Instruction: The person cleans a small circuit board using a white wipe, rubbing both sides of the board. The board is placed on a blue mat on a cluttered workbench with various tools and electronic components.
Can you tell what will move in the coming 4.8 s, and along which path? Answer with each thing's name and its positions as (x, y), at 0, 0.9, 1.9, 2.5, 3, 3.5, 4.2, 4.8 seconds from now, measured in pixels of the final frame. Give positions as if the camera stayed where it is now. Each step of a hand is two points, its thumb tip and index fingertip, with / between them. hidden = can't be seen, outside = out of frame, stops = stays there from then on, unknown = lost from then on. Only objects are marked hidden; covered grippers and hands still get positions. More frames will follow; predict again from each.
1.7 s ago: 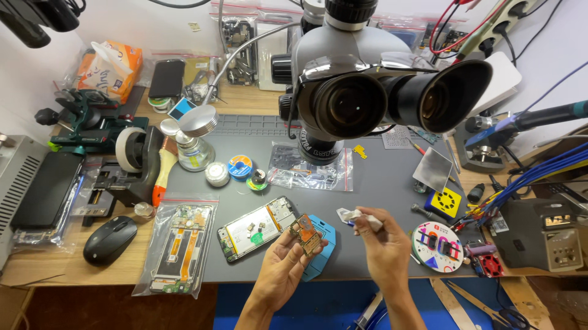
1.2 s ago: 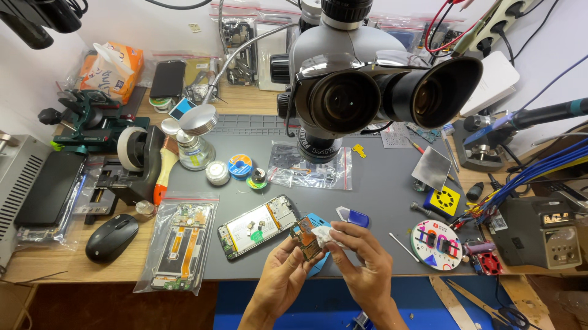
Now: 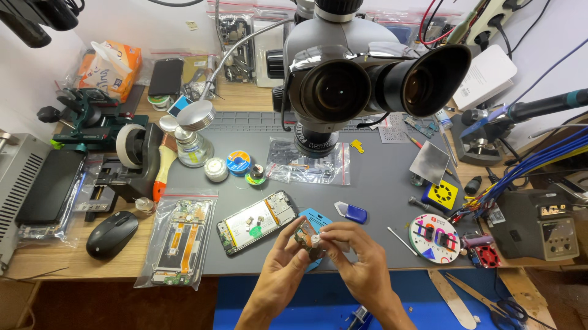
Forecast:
white wipe: (318, 239) (314, 238) (345, 234) (352, 233) (344, 248) (327, 244) (319, 261) (329, 261)
left hand: (304, 251)/(305, 216) (310, 261)/(310, 226) (305, 252)/(314, 232) (302, 239)/(306, 243) (328, 251)/(332, 236) (316, 252)/(314, 246) (317, 258)/(315, 255) (326, 267)/(319, 259)
right hand: (325, 245)/(324, 239) (316, 244)/(316, 238) (351, 230)/(346, 223) (362, 232)/(357, 225) (345, 246)/(343, 241) (345, 241)/(344, 237) (325, 264)/(320, 250) (332, 267)/(330, 260)

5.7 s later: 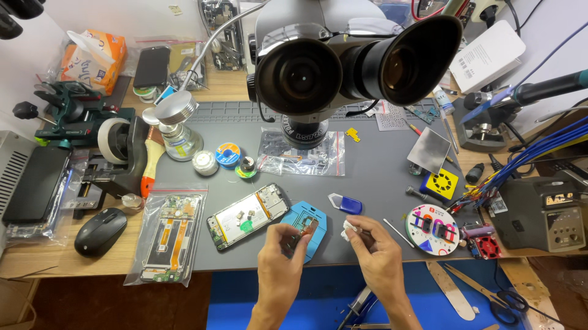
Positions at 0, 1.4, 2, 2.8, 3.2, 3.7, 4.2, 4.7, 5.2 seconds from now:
small circuit board with copper foil: (301, 237) (309, 249) (310, 250) (294, 235) (295, 240) (290, 236) stops
white wipe: (349, 230) (310, 242) (316, 239) (349, 232) (337, 238) (323, 244) (320, 256) (316, 257) (311, 250)
left hand: (307, 238)/(298, 235) (313, 260)/(313, 232) (316, 265)/(320, 235) (287, 235)/(294, 231) (291, 235)/(291, 229) (308, 247)/(310, 249) (314, 256)/(314, 245) (305, 248)/(311, 243) (300, 245)/(314, 247)
right hand: (349, 233)/(348, 220) (317, 250)/(313, 241) (319, 246)/(318, 236) (358, 224)/(350, 217) (347, 230)/(344, 225) (340, 239)/(337, 237) (338, 240)/(333, 241) (327, 252)/(327, 246) (320, 259)/(317, 252)

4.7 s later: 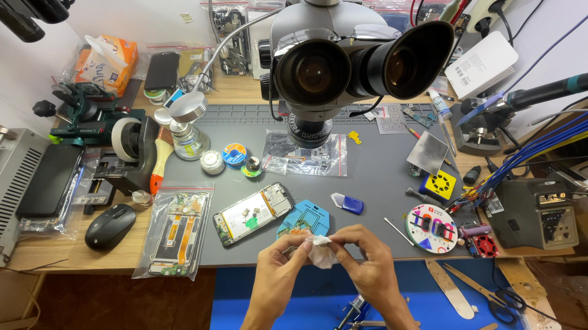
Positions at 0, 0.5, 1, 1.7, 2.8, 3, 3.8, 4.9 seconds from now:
white wipe: (321, 251) (316, 244) (324, 248) (318, 241) (325, 247) (333, 236) (306, 232) (316, 234)
left hand: (310, 243)/(316, 239) (305, 239)/(319, 242) (312, 250)/(309, 232) (307, 254)/(311, 228) (308, 272)/(304, 232) (297, 260)/(303, 234) (297, 243)/(287, 221) (295, 243)/(285, 221)
right hand: (332, 246)/(332, 241) (325, 253)/(323, 245) (322, 266)/(327, 229) (327, 255)/(318, 237) (325, 249)/(322, 242) (332, 237)/(328, 226) (306, 234)/(305, 227) (314, 235)/(313, 236)

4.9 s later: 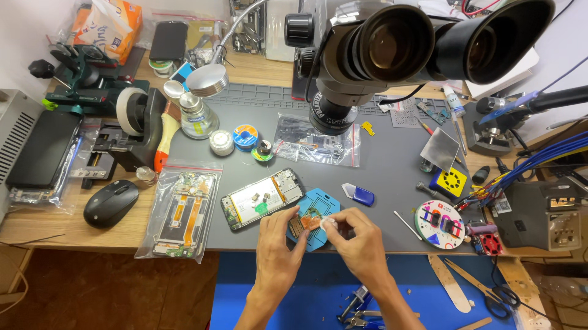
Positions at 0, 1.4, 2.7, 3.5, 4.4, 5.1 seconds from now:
white wipe: (328, 224) (319, 221) (336, 231) (329, 231) (329, 243) (320, 239)
left hand: (305, 231)/(297, 208) (303, 232)/(296, 210) (297, 231)/(298, 220) (326, 246)/(323, 227) (308, 246)/(310, 241) (327, 256)/(313, 233)
right hand: (326, 224)/(325, 225) (314, 222)/(316, 223) (341, 230)/(334, 230) (339, 249)/(331, 249) (338, 245)/(336, 236) (331, 255)/(328, 235)

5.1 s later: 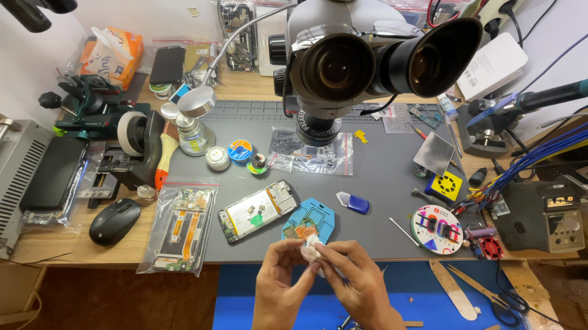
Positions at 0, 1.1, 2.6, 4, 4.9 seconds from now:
white wipe: (311, 248) (310, 255) (304, 266) (297, 230) (311, 232)
left hand: (318, 266)/(304, 244) (296, 253)/(298, 253) (306, 274)/(309, 273) (296, 244)/(288, 227) (297, 245)/(288, 228)
right hand: (323, 264)/(319, 245) (330, 261)/(326, 259) (314, 284)/(311, 271) (303, 239)/(298, 227) (310, 234)/(309, 229)

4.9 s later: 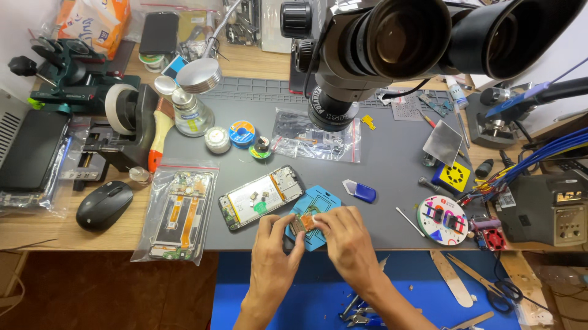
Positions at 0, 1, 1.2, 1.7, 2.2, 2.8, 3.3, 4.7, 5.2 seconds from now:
white wipe: (317, 221) (322, 261) (322, 270) (331, 227) (321, 218) (319, 217) (334, 213) (382, 197) (384, 188)
left hand: (301, 233)/(293, 216) (331, 272)/(326, 261) (328, 279)/(311, 279) (304, 241)/(306, 227) (307, 229)/(295, 213) (308, 229)/(295, 212) (308, 230)/(296, 213) (305, 234)/(293, 212) (306, 236)/(296, 217)
right hand: (317, 223)/(316, 217) (329, 265)/(327, 260) (329, 272)/(325, 268) (335, 234)/(332, 228) (322, 220)/(322, 219) (319, 219)/(317, 217) (335, 218)/(332, 217) (365, 216)/(364, 202) (329, 222)/(322, 212)

